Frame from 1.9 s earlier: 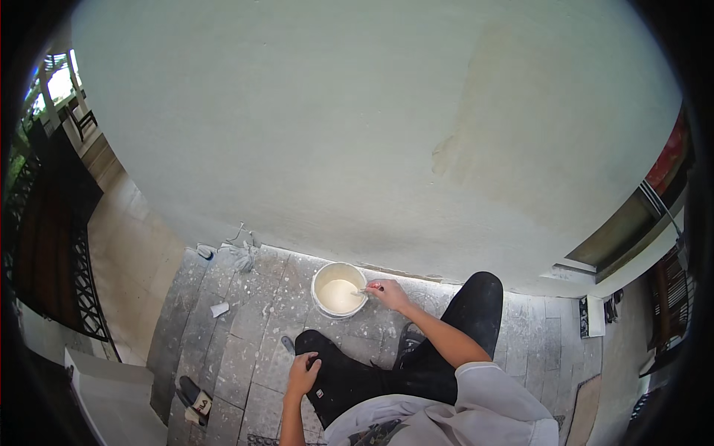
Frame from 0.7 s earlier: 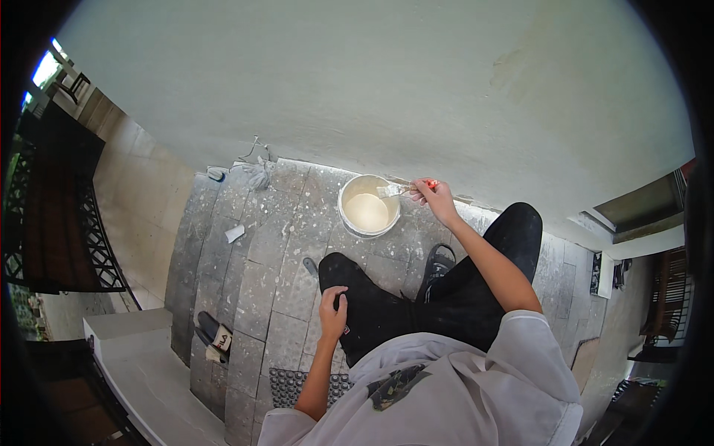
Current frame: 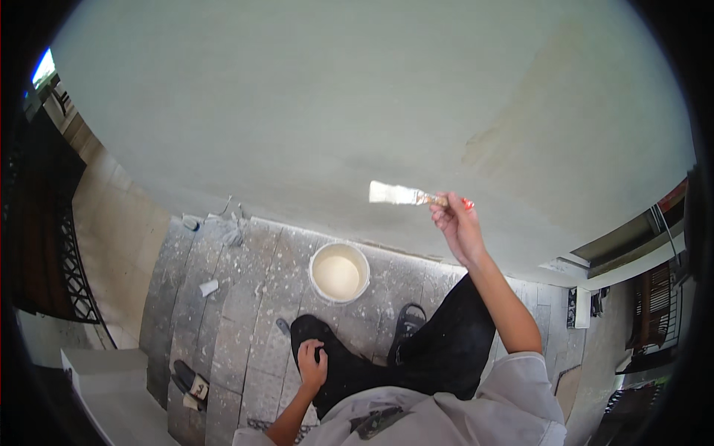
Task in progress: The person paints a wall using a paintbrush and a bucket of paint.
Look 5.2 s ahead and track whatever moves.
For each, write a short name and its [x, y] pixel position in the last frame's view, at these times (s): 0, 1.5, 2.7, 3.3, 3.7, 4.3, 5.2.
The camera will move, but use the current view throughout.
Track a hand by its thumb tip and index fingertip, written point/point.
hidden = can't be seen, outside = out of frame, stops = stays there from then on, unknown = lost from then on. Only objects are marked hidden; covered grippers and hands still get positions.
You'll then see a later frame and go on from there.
paintbrush with orange handle: [419, 197] [402, 230] [599, 55] [532, 126] [554, 89] [580, 65] [515, 138]
left hand: [323, 351]/[321, 345] [328, 345]/[326, 340] stops
right hand: [454, 194]/[437, 195] [423, 223]/[412, 225] [606, 73]/[606, 58] [537, 136]/[537, 126] [551, 109]/[558, 93] [577, 83]/[585, 68] [513, 162]/[519, 147]

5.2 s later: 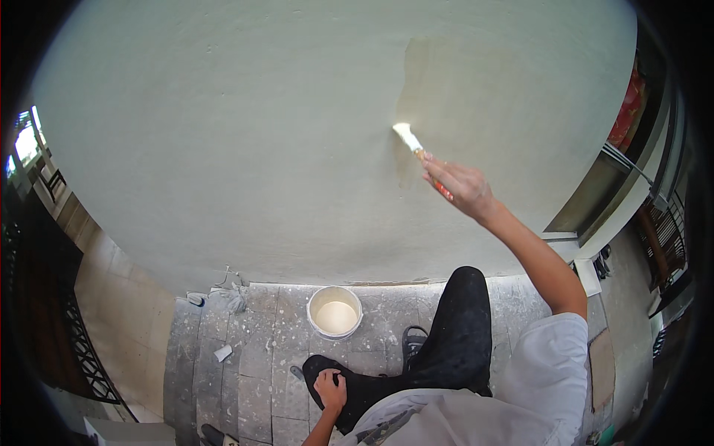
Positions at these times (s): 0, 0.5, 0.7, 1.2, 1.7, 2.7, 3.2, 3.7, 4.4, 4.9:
paintbrush with orange handle: [423, 157] [465, 83] [434, 140] [427, 161] [416, 199] [440, 185] [447, 153] [450, 144] [419, 132] [358, 287]
right hand: [429, 176]/[427, 163] [468, 97]/[472, 85] [438, 163]/[439, 149] [433, 174]/[428, 160] [422, 214]/[419, 202] [444, 191]/[441, 182] [449, 162]/[449, 158] [454, 147]/[455, 144] [428, 158]/[426, 147] [360, 286]/[359, 285]

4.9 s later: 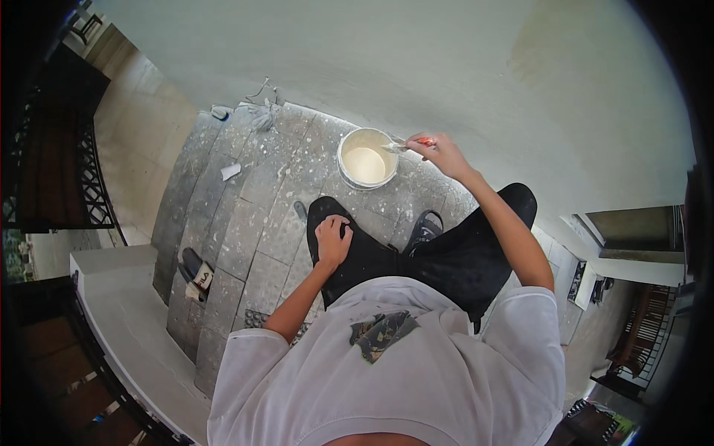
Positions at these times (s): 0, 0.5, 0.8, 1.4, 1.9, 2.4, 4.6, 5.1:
paintbrush with orange handle: [408, 145] [367, 177] [368, 160] [405, 160] [405, 162] [418, 135] hidden [595, 3]
right hand: [411, 144]/[410, 143] [364, 178]/[367, 173] [369, 160]/[371, 159] [411, 151]/[410, 159] [411, 154]/[409, 158] [430, 129]/[426, 133] unknown

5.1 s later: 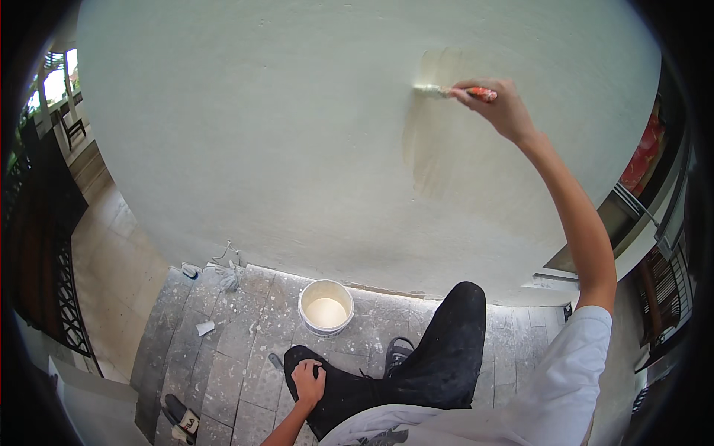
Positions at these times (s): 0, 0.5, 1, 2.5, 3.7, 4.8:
paintbrush with orange handle: [454, 93] [444, 116] [460, 86] [420, 142] [371, 333] [528, 306]
left hand: [322, 370]/[319, 365] [320, 369]/[318, 365] [322, 368]/[319, 364] [320, 369]/[317, 364] outside outside
right hand: [458, 92]/[457, 87] [451, 126]/[453, 120] [467, 96]/[465, 85] [432, 148]/[427, 140] [395, 303]/[381, 321] [534, 283]/[519, 300]

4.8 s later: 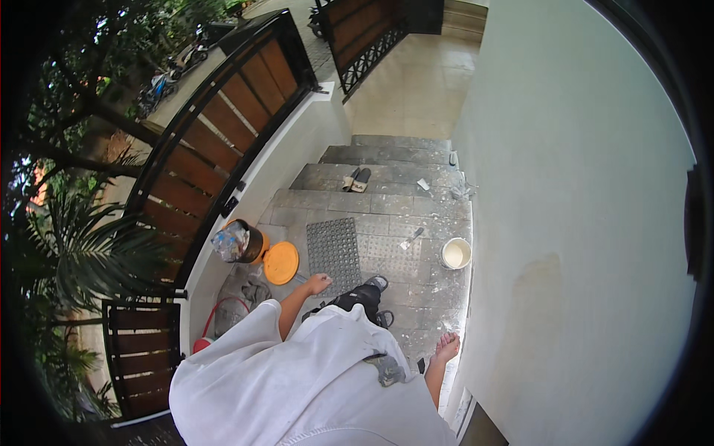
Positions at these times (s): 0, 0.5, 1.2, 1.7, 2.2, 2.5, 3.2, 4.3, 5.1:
paintbrush with orange handle: [448, 332] [452, 325] [456, 316] [449, 312] [449, 295] [432, 262] [505, 260] [503, 264] [379, 243]
left hand: [332, 281]/[330, 283] [311, 289]/[311, 292] [322, 217]/[319, 220] [388, 184]/[387, 188] [404, 156]/[401, 158] [449, 156]/[448, 160] [466, 169]/[463, 170] [487, 194]/[482, 194] [443, 227]/[444, 226]
right hand: [458, 333]/[452, 331] [456, 326]/[456, 328] [458, 313]/[458, 315] [453, 310]/[452, 315] [452, 307]/[449, 300] [430, 270]/[432, 264] [502, 265]/[505, 263] [500, 266]/[502, 265] [376, 245]/[378, 242]

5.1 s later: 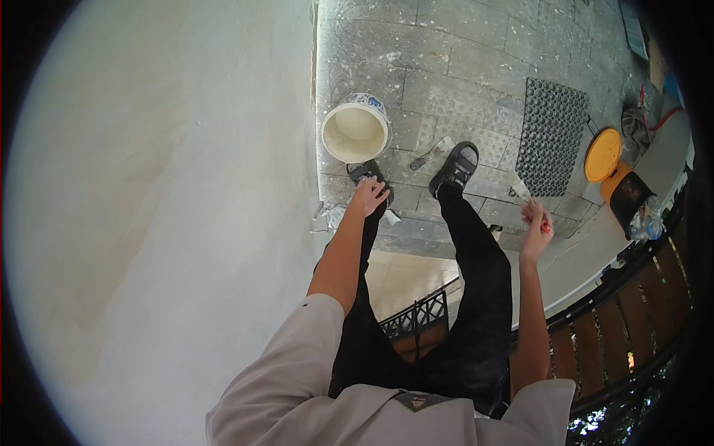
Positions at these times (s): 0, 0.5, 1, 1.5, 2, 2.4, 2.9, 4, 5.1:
paintbrush with orange handle: [529, 201] [501, 200] [496, 262] outside outside outside outside outside [201, 206]
white paint bucket: [356, 129] [346, 130] [343, 182] outside hidden hidden hidden outside [258, 428]
left hand: [377, 181]/[371, 177] [362, 155]/[367, 158] [334, 187]/[344, 182] outside unknown
right hand: [538, 204]/[529, 202] [514, 208]/[506, 204] [509, 265]/[500, 252] outside outside outside outside outside [209, 225]/[233, 212]

